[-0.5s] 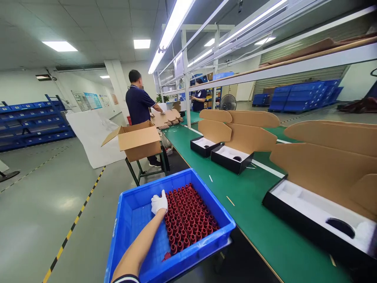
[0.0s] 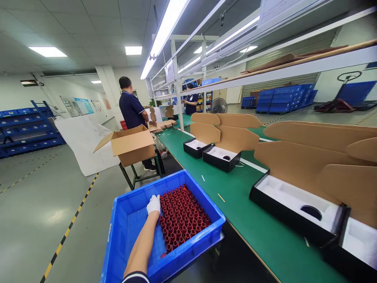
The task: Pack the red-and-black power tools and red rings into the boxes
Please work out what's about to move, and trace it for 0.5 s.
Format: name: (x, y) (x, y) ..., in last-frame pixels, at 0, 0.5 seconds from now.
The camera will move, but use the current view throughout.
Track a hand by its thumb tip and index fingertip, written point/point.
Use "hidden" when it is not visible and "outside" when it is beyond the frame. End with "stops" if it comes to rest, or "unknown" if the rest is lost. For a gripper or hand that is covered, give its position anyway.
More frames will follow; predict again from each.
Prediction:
left hand: (159, 196)/(156, 199) (276, 249)/(274, 277)

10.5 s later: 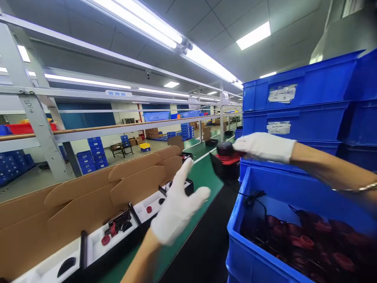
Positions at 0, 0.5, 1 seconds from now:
red-and-black power tool: hidden (145, 198) (139, 189)
left hand: (206, 190)/(189, 167) (131, 187)/(146, 184) (157, 220)/(178, 235)

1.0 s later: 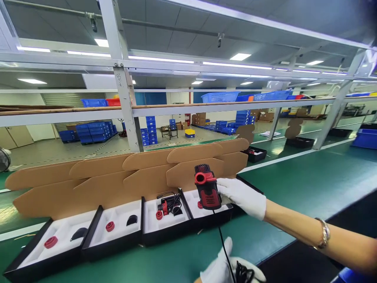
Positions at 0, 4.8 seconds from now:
red-and-black power tool: (207, 188) (198, 198)
left hand: (225, 235)/(259, 277) (78, 248)/(115, 233)
right hand: (214, 186)/(209, 191) (110, 264)/(117, 282)

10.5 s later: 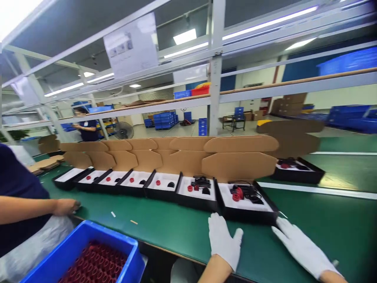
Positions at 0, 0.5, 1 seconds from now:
left hand: (240, 233)/(224, 218) (130, 201)/(124, 206) (164, 215)/(164, 207)

